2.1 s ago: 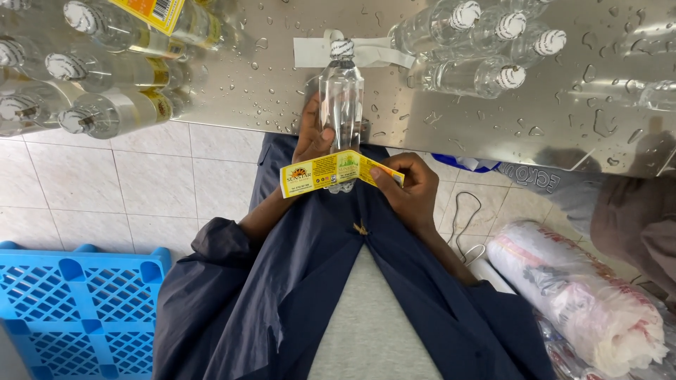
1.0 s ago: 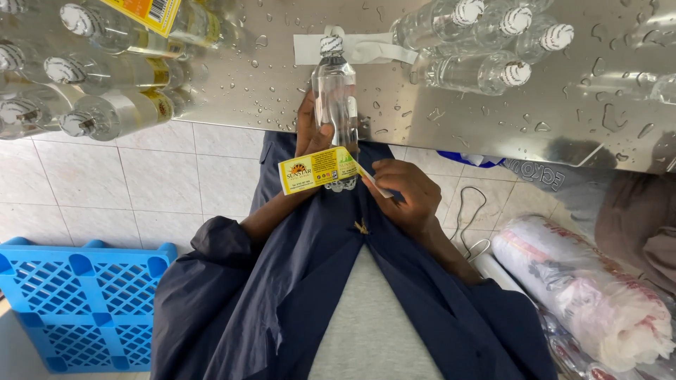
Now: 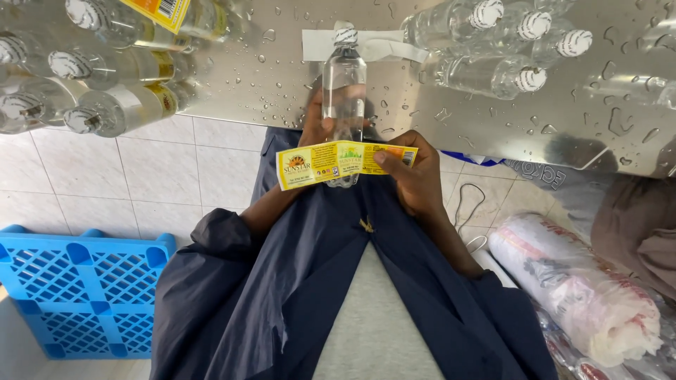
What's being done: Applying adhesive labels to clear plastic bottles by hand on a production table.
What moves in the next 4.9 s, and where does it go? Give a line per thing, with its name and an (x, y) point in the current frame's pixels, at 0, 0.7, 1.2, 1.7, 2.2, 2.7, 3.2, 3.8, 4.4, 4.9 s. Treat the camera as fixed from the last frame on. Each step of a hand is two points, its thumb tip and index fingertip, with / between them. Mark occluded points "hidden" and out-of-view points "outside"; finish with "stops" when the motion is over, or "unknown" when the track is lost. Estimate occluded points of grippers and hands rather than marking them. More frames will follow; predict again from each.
clear plastic bottle with white cap: (344, 106) (343, 102) (343, 101) (336, 86) (352, 60) (376, 67) (409, 125) (386, 131) (364, 130) (286, 99)
yellow printed adhesive label: (346, 159) (343, 157) (340, 158) (339, 146) (341, 127) (375, 135) (427, 154) (412, 161) (384, 163) (311, 133)
left hand: (311, 134)/(335, 89) (329, 122)/(335, 90) (325, 120)/(333, 84) (312, 106)/(322, 63) (324, 76)/(339, 43) (358, 89)/(350, 53) (416, 89)/(395, 64) (388, 93)/(363, 93) (346, 84)/(360, 77) (248, 42)/(252, 43)
right hand: (375, 157)/(394, 156) (371, 156)/(393, 157) (369, 155)/(389, 155) (399, 154)/(428, 124) (345, 169)/(353, 141) (361, 161)/(397, 127) (440, 173)/(440, 129) (397, 182)/(400, 166) (410, 167)/(411, 158) (338, 175)/(342, 172)

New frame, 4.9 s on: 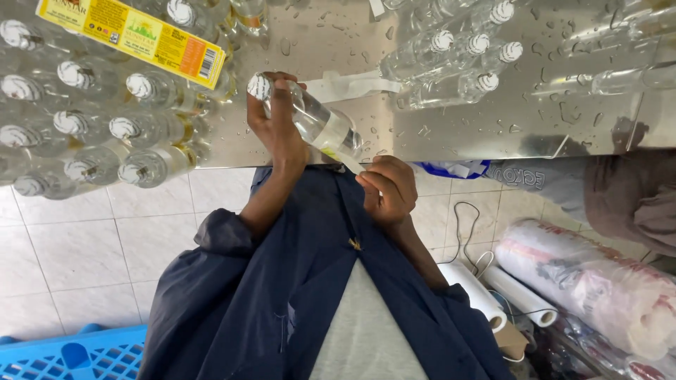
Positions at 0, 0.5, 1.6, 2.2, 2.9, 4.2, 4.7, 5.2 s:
clear plastic bottle with white cap: (312, 121) (326, 146) (361, 183) (357, 136) (237, 136) (206, 127) stops
yellow printed adhesive label: (336, 145) (357, 168) (419, 186) (391, 158) hidden hidden hidden hidden
clear plastic bottle with white cap: (449, 90) (449, 90) (449, 90) (449, 90) (449, 90) (380, 119) (385, 117) (385, 117)
yellow printed adhesive label: (132, 34) (132, 34) (132, 34) (132, 34) (132, 34) (142, 37) (142, 42) (337, 137)
left hand: (281, 82)/(283, 83) (312, 104)/(319, 97) (374, 190)/(383, 169) (352, 125)/(343, 89) (260, 149)/(260, 126) (202, 60)/(201, 66) (183, 87)/(190, 82) (330, 219)/(343, 214)
right hand: (363, 175)/(364, 174) (381, 149)/(381, 155) (391, 216)/(389, 164) (377, 182)/(379, 140) (321, 161)/(313, 145) (365, 134)/(404, 107) (367, 157)/(400, 129) (369, 167)/(358, 147)

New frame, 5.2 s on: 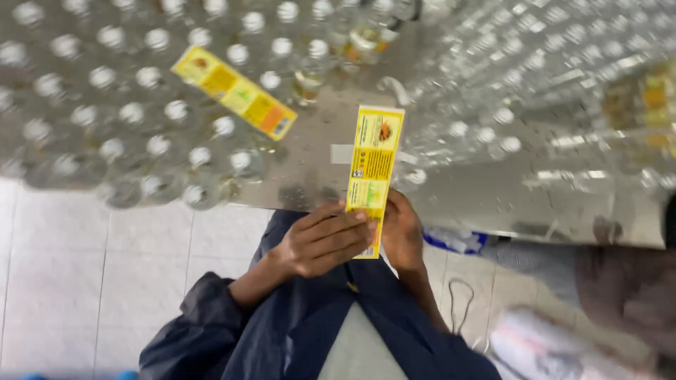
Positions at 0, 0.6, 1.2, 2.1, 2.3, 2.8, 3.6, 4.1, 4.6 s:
yellow printed adhesive label: (372, 179) (370, 167) (379, 203) (433, 251) (431, 256) (427, 260) (338, 234) (339, 216) (345, 202)
left hand: (364, 245)/(375, 242) (368, 196)/(369, 181) (391, 216)/(391, 199) (449, 269)/(450, 249) (442, 265)/(447, 257) (432, 269)/(432, 256) (345, 238)/(341, 231) (355, 233)/(357, 224) (379, 240)/(377, 231)
right hand: (391, 212)/(381, 195) (364, 199)/(385, 173) (376, 225)/(395, 196) (448, 258)/(457, 256) (452, 264)/(461, 264) (461, 272)/(467, 269) (385, 259)/(387, 256) (375, 254)/(384, 248) (397, 258)/(401, 241)

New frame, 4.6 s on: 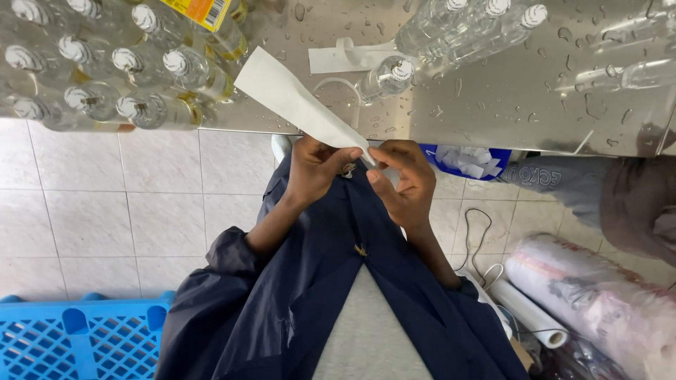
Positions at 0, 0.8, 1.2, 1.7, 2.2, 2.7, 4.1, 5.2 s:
yellow printed adhesive label: (304, 108) (326, 100) (336, 86) (329, 78) (340, 84) (370, 128) (328, 138) (342, 144)
left hand: (355, 154)/(353, 144) (367, 168)/(362, 150) (360, 159)/(353, 146) (343, 150)/(339, 138) (340, 161)/(334, 160) (347, 169)/(348, 139) (334, 149)/(328, 139) (357, 185)/(369, 197)
right hand: (367, 169)/(371, 148) (379, 170)/(376, 160) (367, 166)/(368, 153) (355, 155)/(356, 148) (355, 153)/(355, 157) (395, 138)/(399, 140) (334, 144)/(328, 131) (362, 152)/(346, 149)

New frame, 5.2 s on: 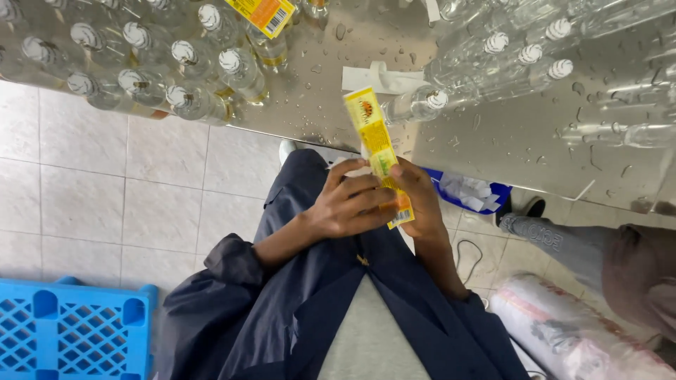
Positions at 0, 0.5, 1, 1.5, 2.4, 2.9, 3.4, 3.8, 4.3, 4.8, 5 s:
clear plastic bottle with white cap: (417, 104) (417, 104) (417, 104) (417, 104) (415, 108) (376, 157) (378, 165) (381, 160) (373, 153) stops
yellow printed adhesive label: (379, 158) (385, 169) (389, 191) (380, 204) (416, 191) (403, 180) (416, 170) (366, 208) (369, 198) stops
white label backing paper strip: hidden (390, 124) (372, 145) (291, 35) (344, 83) stops
left hand: (391, 200)/(400, 213) (353, 195)/(365, 149) (359, 153)/(367, 156) (289, 41)/(295, 29) (390, 189)/(392, 185) (362, 147)/(365, 152) (351, 133)/(373, 144) (376, 163)/(383, 138) (370, 156)/(369, 129) (372, 155)/(369, 131) (363, 159)/(361, 137)
right hand: (395, 168)/(378, 163) (384, 168)/(375, 163) (380, 187)/(368, 169) (379, 207)/(380, 195) (393, 125)/(420, 99) (359, 192)/(358, 171) (450, 190)/(444, 194) (408, 201)/(403, 194) (403, 200)/(396, 194) stops

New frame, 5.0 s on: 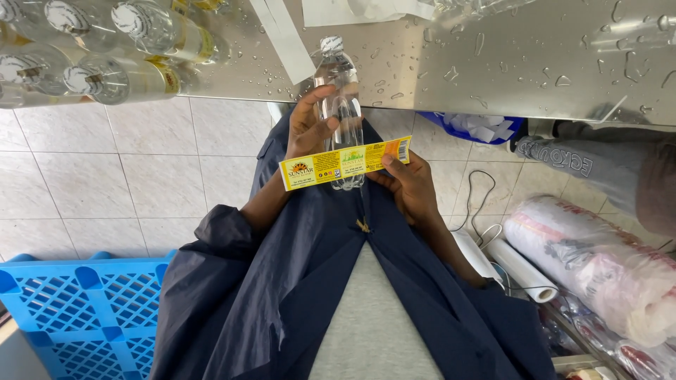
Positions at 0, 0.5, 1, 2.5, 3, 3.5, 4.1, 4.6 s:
clear plastic bottle with white cap: (340, 113) (341, 113) (340, 114) (329, 99) (323, 109) (322, 104) (358, 113) (327, 105)
yellow printed adhesive label: (346, 163) (347, 166) (346, 168) (352, 140) (356, 137) (365, 128) (396, 139) (355, 121)
left hand: (334, 117)/(329, 89) (340, 117)/(334, 86) (335, 120)/(330, 92) (313, 52)/(315, 35) (311, 63)/(290, 49) (309, 79)/(291, 49) (327, 80)/(315, 51) (269, 69)/(292, 63)
right hand: (385, 159)/(379, 152) (383, 157)/(375, 156) (384, 157)/(377, 151) (351, 172)/(369, 114) (339, 169)/(371, 105) (354, 149)/(389, 96) (382, 168)/(392, 129) (421, 151)/(423, 145)

